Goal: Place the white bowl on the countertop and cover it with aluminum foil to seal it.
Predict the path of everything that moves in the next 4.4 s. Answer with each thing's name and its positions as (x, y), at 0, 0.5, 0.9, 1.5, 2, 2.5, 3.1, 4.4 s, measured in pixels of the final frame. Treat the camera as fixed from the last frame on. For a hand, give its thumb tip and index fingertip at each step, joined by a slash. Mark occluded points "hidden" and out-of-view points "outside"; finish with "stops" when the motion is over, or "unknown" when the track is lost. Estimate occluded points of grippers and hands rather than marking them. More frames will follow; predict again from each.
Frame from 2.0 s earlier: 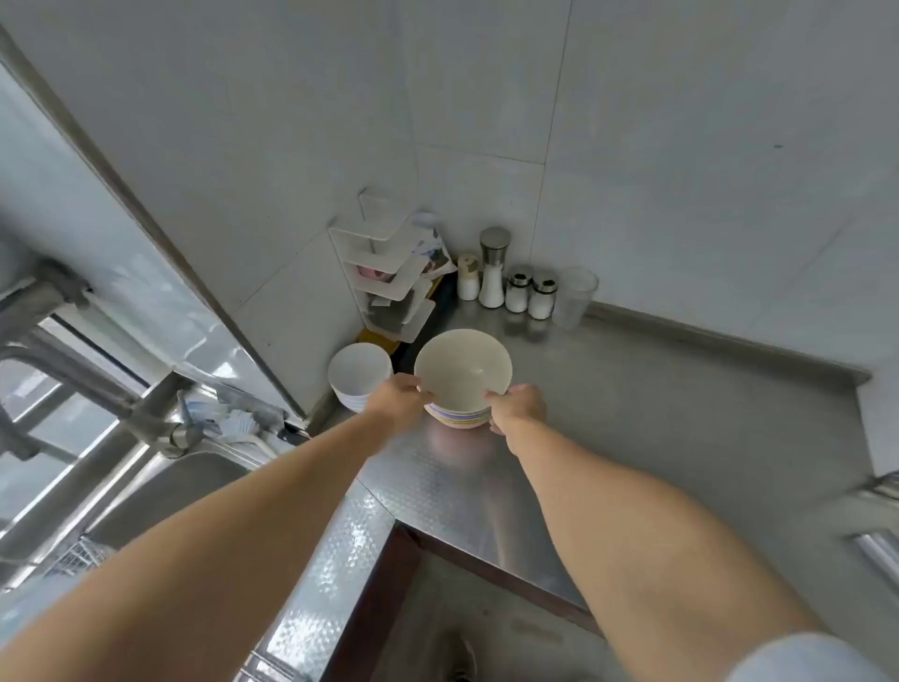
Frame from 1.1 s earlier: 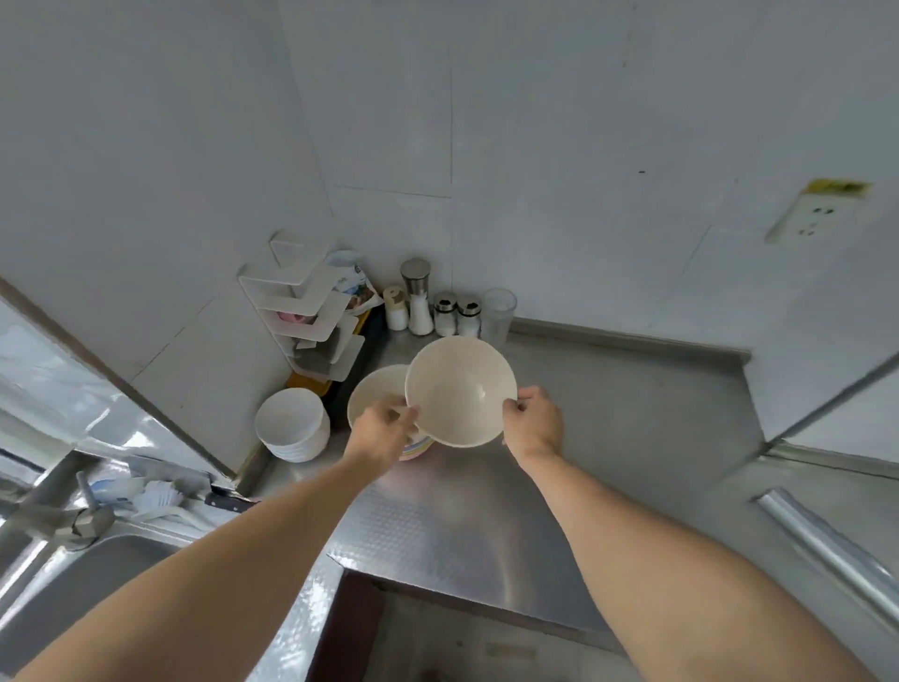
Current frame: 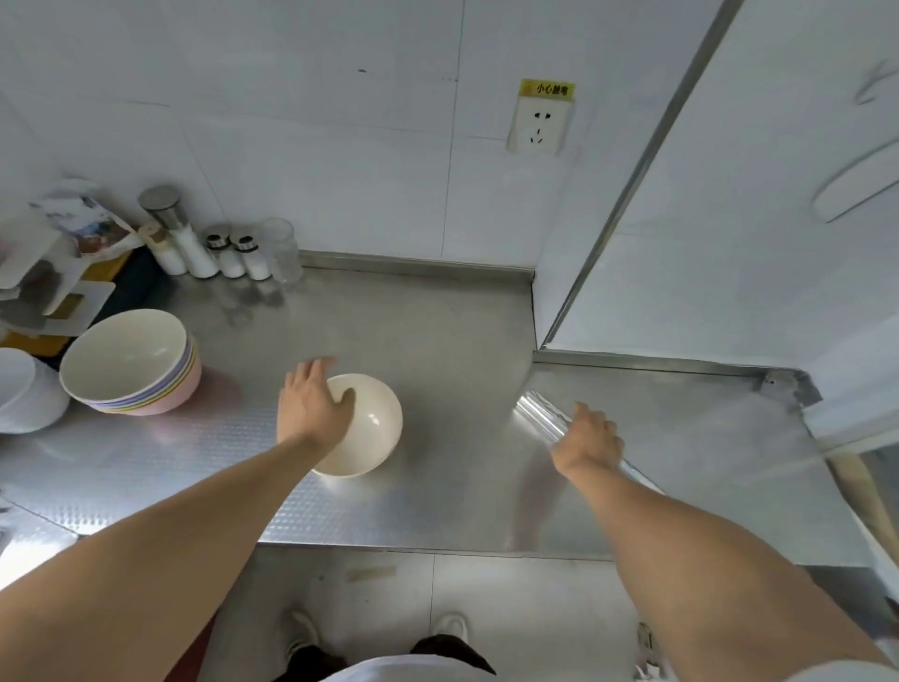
aluminum foil roll: (579, 440) (611, 440) (613, 431) (506, 378) (331, 383) (273, 380) (238, 412) (228, 435)
left hand: (346, 396)/(330, 367) (462, 440)/(457, 420) (466, 453)/(458, 429) (457, 350)/(456, 370) (391, 348)/(397, 366) (383, 347)/(383, 368) (366, 352)/(341, 368) (303, 396)/(289, 413)
right hand: (567, 445)/(578, 411) (591, 446)/(596, 436) (593, 460)/(587, 445) (455, 387)/(457, 386) (407, 358)/(385, 349) (374, 372)/(373, 378) (349, 397)/(362, 394) (362, 392)/(364, 408)

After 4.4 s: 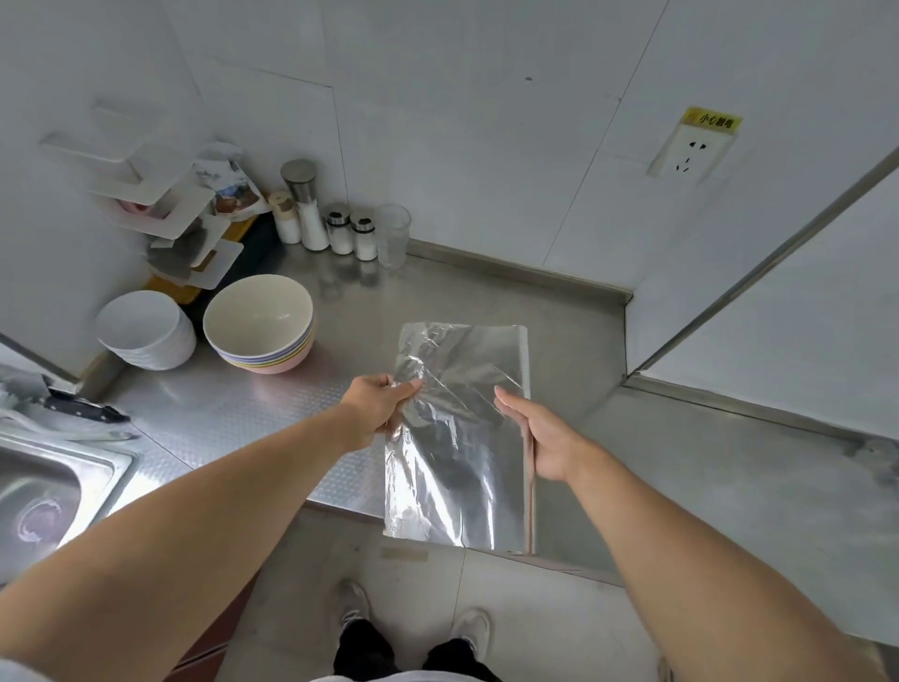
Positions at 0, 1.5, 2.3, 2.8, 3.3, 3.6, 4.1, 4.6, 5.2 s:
aluminum foil roll: (521, 439) (535, 424) (552, 426) (537, 387) (548, 351) (528, 322) (502, 329) (457, 328) (398, 352)
left hand: (422, 384)/(406, 397) (411, 389)/(396, 400) (403, 395)/(387, 398) (378, 323)/(370, 333) (445, 208)/(442, 258) (483, 276)/(467, 287) (453, 338)/(438, 330) (526, 290)/(523, 298) (472, 258)/(473, 308)
right hand: (488, 392)/(481, 406) (509, 391)/(511, 408) (527, 384)/(521, 399) (512, 364)/(497, 374) (503, 338)/(505, 321) (511, 338)/(512, 306) (582, 355)/(577, 311) (546, 268)/(561, 172) (558, 292)/(560, 292)

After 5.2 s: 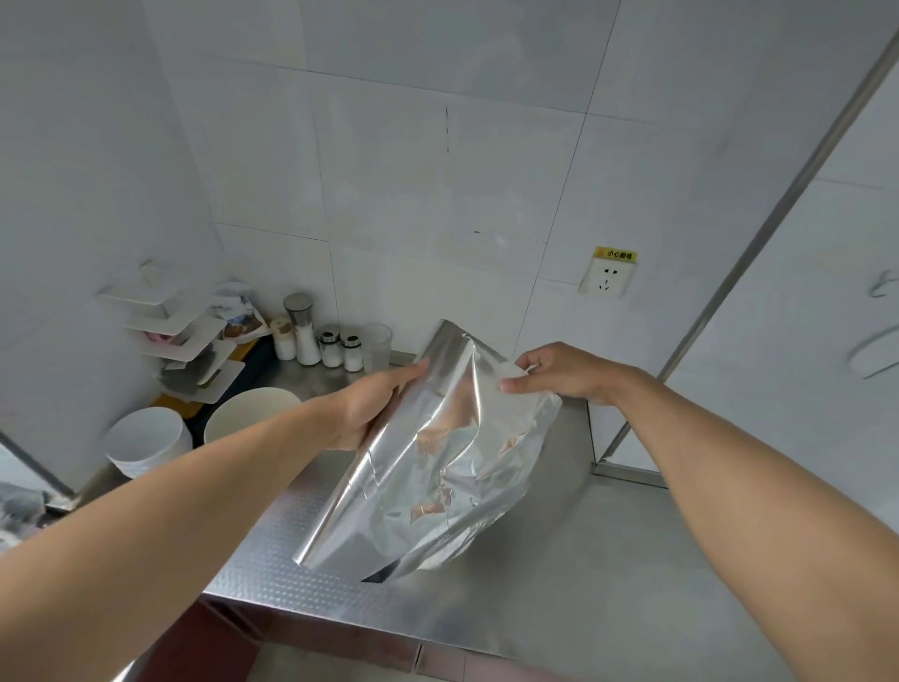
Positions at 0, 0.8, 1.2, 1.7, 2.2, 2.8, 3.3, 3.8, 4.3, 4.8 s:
aluminum foil roll: (377, 443) (357, 491) (372, 506) (386, 497) (381, 505) (371, 527) (355, 510) (348, 498) (354, 499) (361, 490)
left hand: (433, 364)/(438, 404) (409, 395)/(409, 434) (427, 429)/(411, 436) (439, 424)/(432, 430) (419, 388)/(422, 414) (422, 389)/(442, 411) (402, 374)/(409, 395) (383, 365)/(388, 405) (393, 383)/(399, 415) (372, 372)/(380, 417)
right hand: (503, 387)/(507, 387) (550, 474)/(558, 468) (516, 440)/(535, 457) (426, 407)/(442, 408) (425, 400)/(434, 402) (424, 403)/(434, 409) (516, 446)/(530, 453) (568, 436)/(563, 442) (576, 422)/(580, 441) (577, 419)/(585, 436)

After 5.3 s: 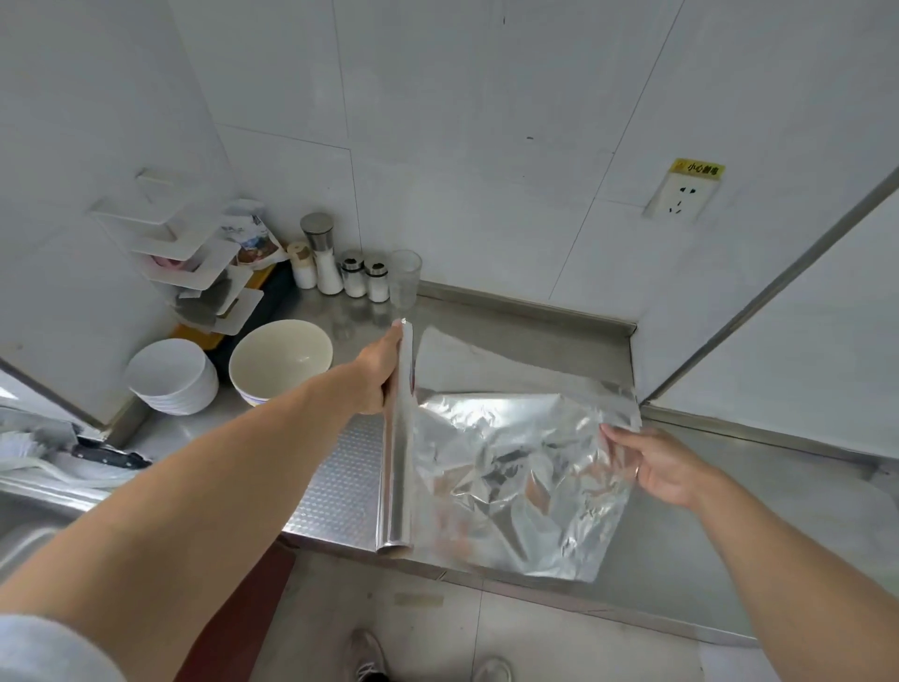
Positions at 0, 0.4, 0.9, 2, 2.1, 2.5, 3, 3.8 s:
aluminum foil roll: (396, 435) (377, 462) (383, 427) (404, 394) (402, 394) (395, 389) (372, 406) (357, 447)
aluminum foil sheet: hidden hidden hidden (549, 426) (559, 430) (569, 435) (591, 441) (562, 410)
left hand: (404, 324)/(413, 364) (399, 366)/(416, 399) (402, 387)/(403, 402) (404, 344)/(420, 375) (399, 346)/(412, 375) (383, 346)/(404, 375) (382, 368)/(380, 398) (371, 447)/(354, 425)
right hand: (594, 436)/(590, 445) (599, 398)/(606, 412) (613, 375)/(619, 389) (645, 378)/(645, 389) (652, 379)/(653, 390) (654, 387)/(660, 407) (684, 388)/(688, 409) (641, 351)/(641, 367)

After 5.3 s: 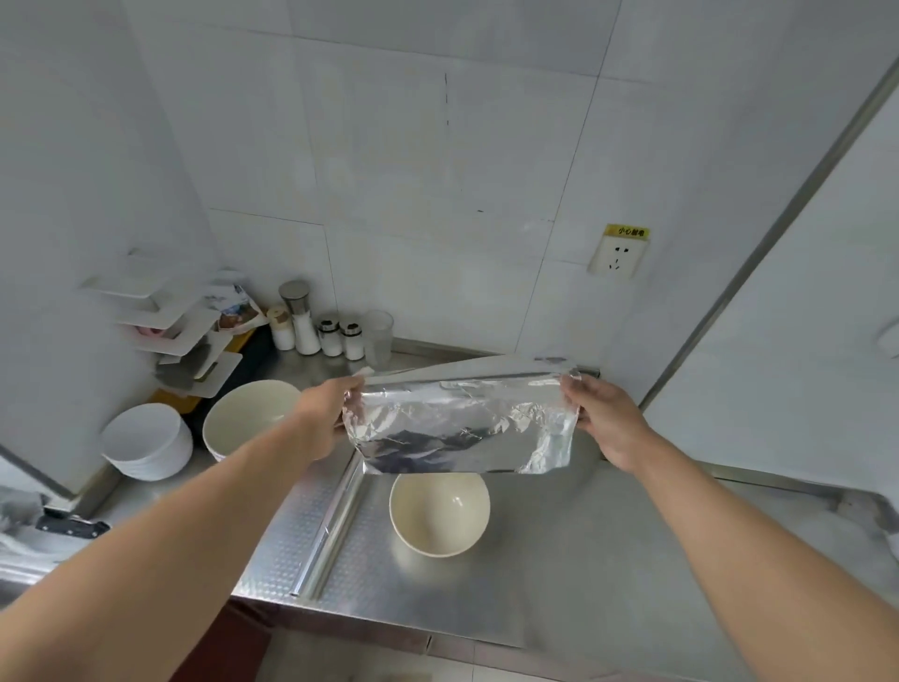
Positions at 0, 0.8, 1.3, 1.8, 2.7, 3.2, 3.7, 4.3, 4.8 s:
aluminum foil sheet: (462, 418) (485, 387) (458, 404) (453, 451) (458, 425) (460, 405) (435, 379) (471, 393) (475, 460)
left hand: (364, 383)/(363, 394) (481, 367)/(451, 372) (435, 362)/(422, 388) (392, 369)/(395, 388) (365, 386)/(373, 390) (382, 401)/(374, 410) (362, 392)/(353, 400) (400, 425)/(395, 436) (438, 401)/(450, 421)
right hand: (562, 380)/(560, 395) (485, 268)/(494, 280) (492, 382)/(491, 381) (486, 451)/(485, 451) (532, 435)/(540, 425) (571, 388)/(533, 404) (539, 401)/(535, 402) (518, 382)/(517, 384) (507, 398)/(506, 389)

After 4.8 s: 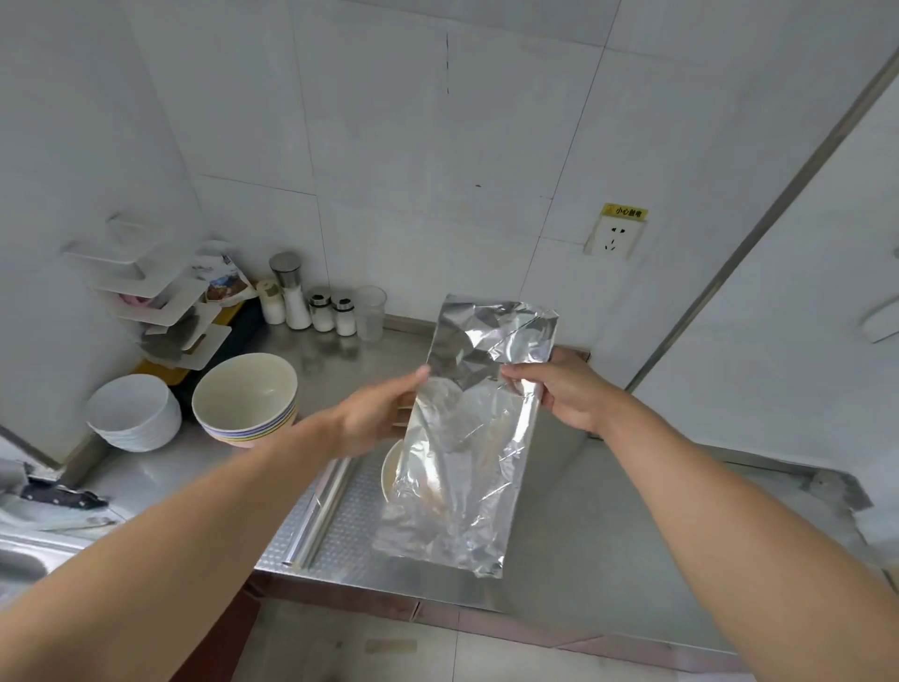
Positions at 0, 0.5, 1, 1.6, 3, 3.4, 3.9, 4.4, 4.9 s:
aluminum foil sheet: (469, 433) (438, 426) (440, 409) (450, 410) (457, 434) (467, 440) (467, 433) (444, 468) (433, 496)
left hand: (434, 375)/(444, 396) (417, 394)/(419, 406) (407, 391)/(413, 399) (404, 380)/(399, 387) (387, 405)/(408, 390) (407, 393)/(417, 383) (408, 385)/(424, 378) (413, 424)/(402, 423) (398, 460)/(387, 455)
right hand: (502, 374)/(502, 365) (476, 410)/(478, 407) (474, 401)/(479, 403) (480, 370)/(485, 379) (485, 381)/(489, 392) (506, 380)/(511, 398) (497, 377)/(499, 383) (467, 424)/(472, 430) (453, 473)/(473, 468)

